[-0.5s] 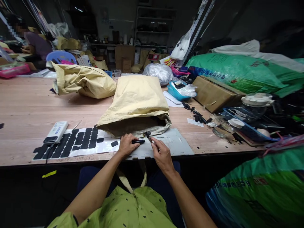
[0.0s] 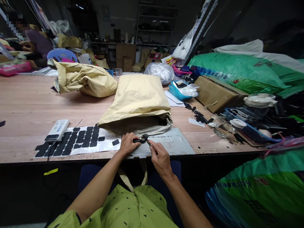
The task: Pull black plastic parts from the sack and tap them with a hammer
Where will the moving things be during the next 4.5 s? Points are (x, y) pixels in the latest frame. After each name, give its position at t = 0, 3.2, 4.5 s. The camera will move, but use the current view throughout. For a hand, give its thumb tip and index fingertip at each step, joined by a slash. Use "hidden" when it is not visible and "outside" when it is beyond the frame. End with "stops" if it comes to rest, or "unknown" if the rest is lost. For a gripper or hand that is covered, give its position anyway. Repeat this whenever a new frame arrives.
small hammer with black handle: (152, 148) (166, 142) (160, 137)
left hand: (139, 143)/(139, 140) (144, 124)/(148, 123) (140, 142)/(140, 136)
right hand: (151, 146)/(147, 140) (158, 135)/(156, 130) (158, 137)/(156, 131)

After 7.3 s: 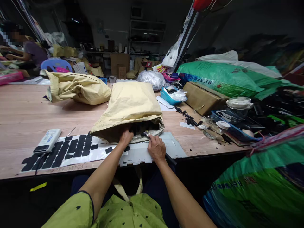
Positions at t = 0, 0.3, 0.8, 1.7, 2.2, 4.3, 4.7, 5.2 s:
small hammer with black handle: (157, 146) (158, 146) (152, 141) (145, 151) (158, 145) (158, 146) (158, 146) (143, 148)
black plastic part: hidden (131, 134) (135, 146) (134, 146) (135, 146) hidden hidden hidden
left hand: (133, 130)/(131, 129) (132, 137)/(132, 134) (134, 148)/(134, 144) (134, 148)/(135, 144) (133, 148)/(134, 144) (137, 131)/(135, 129) (132, 144)/(132, 141) (133, 147)/(133, 142)
right hand: (151, 140)/(149, 135) (151, 140)/(149, 135) (152, 140)/(149, 134) (146, 150)/(141, 144) (153, 139)/(149, 134) (152, 139)/(149, 134) (152, 139)/(149, 134) (142, 146)/(139, 140)

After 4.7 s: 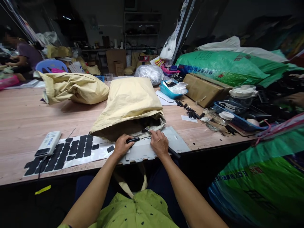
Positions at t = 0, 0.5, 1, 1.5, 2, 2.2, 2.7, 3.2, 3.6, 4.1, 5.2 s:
small hammer with black handle: (160, 142) (145, 145) (145, 144) (155, 137) (160, 142) (161, 142) (160, 142) (161, 142) (160, 142) (143, 146) (161, 143)
black plastic part: (133, 140) (133, 141) (134, 141) (134, 142) (135, 158) hidden hidden hidden hidden hidden hidden
left hand: (133, 142)/(133, 139) (135, 144)/(134, 140) (134, 144)/(135, 140) (134, 144)/(134, 141) (136, 163)/(136, 158) (134, 180)/(136, 175) (140, 143)/(141, 140) (134, 127)/(135, 124) (132, 144)/(134, 140) stops
right hand: (153, 135)/(150, 131) (144, 143)/(140, 138) (144, 144)/(140, 138) (153, 136)/(150, 131) (153, 136)/(150, 131) (153, 135)/(151, 131) (153, 136)/(151, 131) (153, 135)/(151, 131) (153, 135)/(151, 131) (142, 145)/(139, 139) (155, 136)/(152, 131)

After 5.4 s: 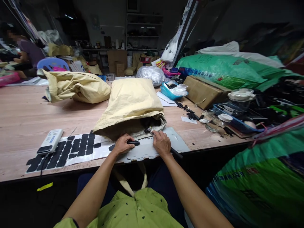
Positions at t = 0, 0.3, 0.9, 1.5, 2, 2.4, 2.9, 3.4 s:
small hammer with black handle: (162, 143) (163, 143) (162, 142) (163, 142) (162, 144) (147, 144) (145, 145) (152, 142)
black plastic part: (133, 143) (135, 167) hidden hidden hidden hidden hidden hidden
black plastic part: hidden hidden hidden (138, 130) (135, 139) stops
left hand: (134, 146)/(135, 142) (133, 170)/(135, 165) (142, 128)/(145, 125) (139, 132)/(138, 130) (135, 141)/(136, 137) stops
right hand: (155, 136)/(153, 132) (155, 136)/(153, 132) (155, 135)/(153, 132) (156, 135)/(153, 132) (155, 136)/(152, 131) (146, 143)/(142, 138) (145, 144)/(141, 138) (151, 140)/(147, 135)

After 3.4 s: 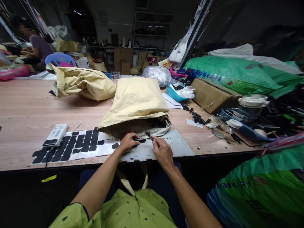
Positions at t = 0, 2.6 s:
small hammer with black handle: (155, 143) (165, 144)
yellow bag with cream rim: (133, 182) (129, 178)
left hand: (138, 143)/(139, 139) (116, 175)/(112, 174)
right hand: (154, 141)/(150, 136) (158, 137)/(156, 133)

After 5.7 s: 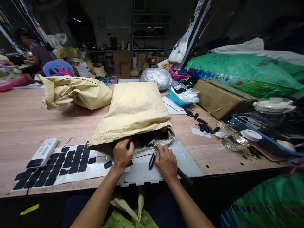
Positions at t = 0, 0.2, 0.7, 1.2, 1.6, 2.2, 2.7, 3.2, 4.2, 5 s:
small hammer with black handle: (168, 161) (167, 161) (168, 162) (163, 160) (162, 162) (157, 154) (147, 175) (148, 173) (148, 174) (140, 175)
black plastic part: (152, 161) (152, 161) (152, 161) (152, 161) (152, 161) (135, 164) stops
left hand: (136, 149)/(137, 145) (134, 145)/(137, 136) (126, 121)/(126, 115) (123, 118)/(123, 112) (128, 142)/(128, 141) (133, 163)/(133, 160) stops
right hand: (159, 152)/(156, 145) (159, 152)/(156, 146) (158, 151)/(156, 145) (155, 150)/(153, 144) (154, 150)/(152, 144) (157, 155)/(154, 147) (147, 176)/(144, 166) (149, 175)/(146, 165) (148, 175)/(145, 165) (142, 175)/(137, 166)

